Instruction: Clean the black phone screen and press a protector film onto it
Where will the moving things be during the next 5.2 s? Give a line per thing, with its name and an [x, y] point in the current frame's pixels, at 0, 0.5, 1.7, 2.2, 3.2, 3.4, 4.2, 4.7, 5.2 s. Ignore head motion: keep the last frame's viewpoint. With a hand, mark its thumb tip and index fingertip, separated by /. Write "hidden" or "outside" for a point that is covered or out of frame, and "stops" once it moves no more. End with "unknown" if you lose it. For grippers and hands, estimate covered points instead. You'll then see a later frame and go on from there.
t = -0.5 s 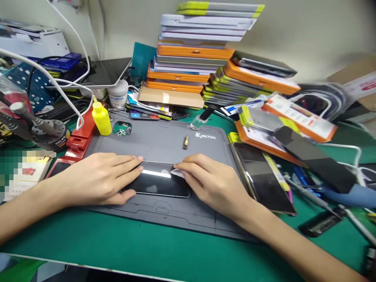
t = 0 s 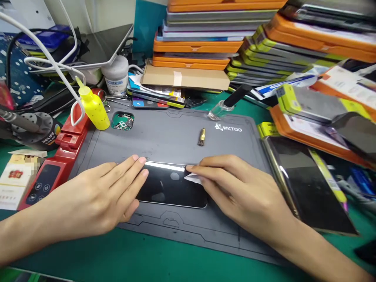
white cleaning wipe: [193, 179] [194, 179] [197, 180] [209, 183] [175, 188] [170, 189] [130, 168] [140, 188] [128, 186]
left hand: [135, 197]/[148, 175] [131, 196]/[148, 177] [128, 196]/[145, 176] [131, 195]/[146, 175] [128, 193]/[144, 172] [116, 169]/[136, 156] [111, 159]/[124, 150] [110, 160]/[123, 152] [104, 155]/[121, 149]
right hand: [204, 173]/[191, 171] [202, 173]/[190, 173] [208, 173]/[193, 172] [213, 175]/[210, 175] [190, 224]/[164, 213] [184, 217]/[157, 210] [145, 191]/[115, 182] [167, 217]/[126, 205] [143, 221]/[116, 204]

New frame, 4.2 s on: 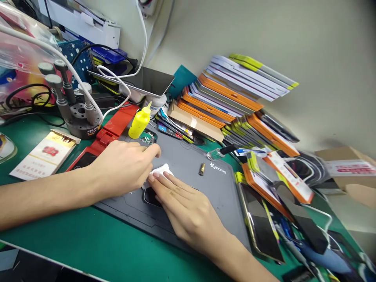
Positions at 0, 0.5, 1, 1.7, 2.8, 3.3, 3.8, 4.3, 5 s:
white cleaning wipe: [160, 172] [165, 192] [152, 188] [212, 191] [211, 191] [208, 191] [213, 195] [218, 216] [223, 219]
left hand: [143, 160]/[152, 157] [142, 161]/[151, 158] [146, 155]/[156, 155] [162, 190]/[168, 170] [190, 221]/[197, 185] [190, 220]/[197, 187] [192, 210]/[203, 189] [180, 213]/[185, 179] [183, 216]/[181, 180]
right hand: [166, 196]/[147, 181] [180, 222]/[155, 202] [166, 220]/[145, 200] [225, 206]/[220, 200] [222, 201]/[211, 203] [222, 201]/[211, 203] [237, 198]/[224, 193] [219, 192]/[205, 187] [219, 185]/[204, 188]

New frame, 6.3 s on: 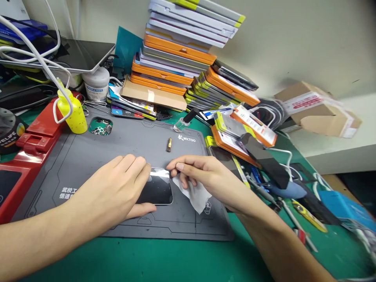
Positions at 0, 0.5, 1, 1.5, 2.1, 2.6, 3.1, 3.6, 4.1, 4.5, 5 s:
left hand: [153, 207]/[142, 173] [152, 205]/[143, 173] [153, 202]/[145, 170] [152, 203]/[147, 166] [150, 210]/[148, 161] [114, 209]/[121, 165] [113, 214]/[113, 168] [109, 201]/[111, 169] [118, 196]/[114, 168] [114, 198]/[113, 168] [112, 201]/[112, 168]
right hand: [173, 164]/[167, 171] [176, 165]/[168, 171] [182, 164]/[170, 170] [181, 192]/[168, 165] [166, 200]/[163, 168] [166, 201]/[163, 170] [170, 205]/[165, 170] [169, 199]/[164, 168] stops

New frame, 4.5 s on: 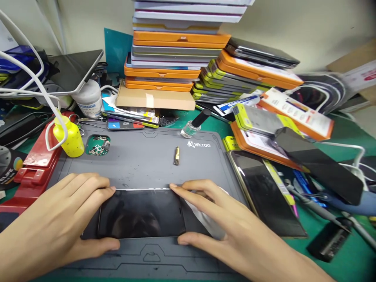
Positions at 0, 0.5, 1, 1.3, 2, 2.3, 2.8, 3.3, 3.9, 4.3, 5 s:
white cleaning wipe: [208, 217] [208, 217] [208, 217] [208, 217] [208, 217] [208, 217] [208, 217] [208, 217] [208, 218] [208, 211] [195, 198]
left hand: [115, 233]/[113, 195] [114, 234]/[112, 194] [115, 232]/[114, 195] [118, 235]/[113, 196] [117, 237]/[112, 196] [117, 239]/[111, 197] [117, 240]/[113, 195] [119, 244]/[114, 196] [119, 238]/[114, 196] stops
right hand: [179, 231]/[170, 189] [179, 228]/[170, 188] [179, 228]/[170, 188] [179, 229]/[170, 189] [177, 233]/[168, 192] [177, 230]/[168, 191] [177, 231]/[168, 189] [175, 241]/[164, 194] [200, 193]/[201, 192] [201, 197]/[199, 199] [200, 191]/[197, 195]

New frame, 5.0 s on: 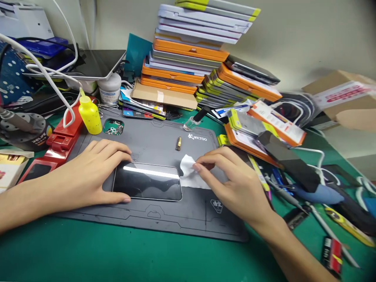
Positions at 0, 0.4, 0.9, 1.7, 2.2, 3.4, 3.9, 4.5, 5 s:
white cleaning wipe: [193, 172] [192, 191] [185, 196] [181, 181] [181, 189] [180, 200] [170, 200] [167, 201] [176, 188]
left hand: [130, 198]/[130, 165] [129, 198]/[132, 163] [131, 199]/[131, 165] [131, 200]/[132, 166] [131, 200]/[131, 167] [126, 163]/[132, 169] [94, 149]/[131, 158] [96, 156]/[128, 163] [102, 151]/[128, 166]
right hand: [197, 165]/[195, 168] [193, 177]/[187, 179] [189, 197]/[179, 197] [191, 185]/[176, 186] [195, 187]/[177, 189] [193, 203]/[177, 205] [182, 204]/[166, 203] [179, 202]/[162, 203] [189, 189]/[173, 185]

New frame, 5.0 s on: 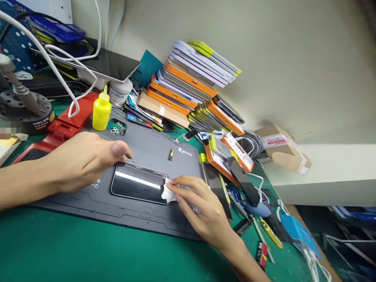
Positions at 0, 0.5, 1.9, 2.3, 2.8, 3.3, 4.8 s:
white cleaning wipe: [169, 191] [160, 180] [174, 180] [184, 182] [171, 197] [174, 179] [186, 171]
left hand: [127, 145]/[131, 165] [126, 143]/[130, 165] [118, 143]/[123, 154] [129, 192]/[136, 160] [124, 201]/[139, 164] [124, 201]/[132, 155] [126, 194]/[130, 173]
right hand: [180, 194]/[168, 188] [170, 185]/[157, 178] [186, 190]/[178, 181] [192, 184]/[188, 181] [183, 202]/[168, 198] [185, 181]/[173, 174] [153, 196]/[150, 174]

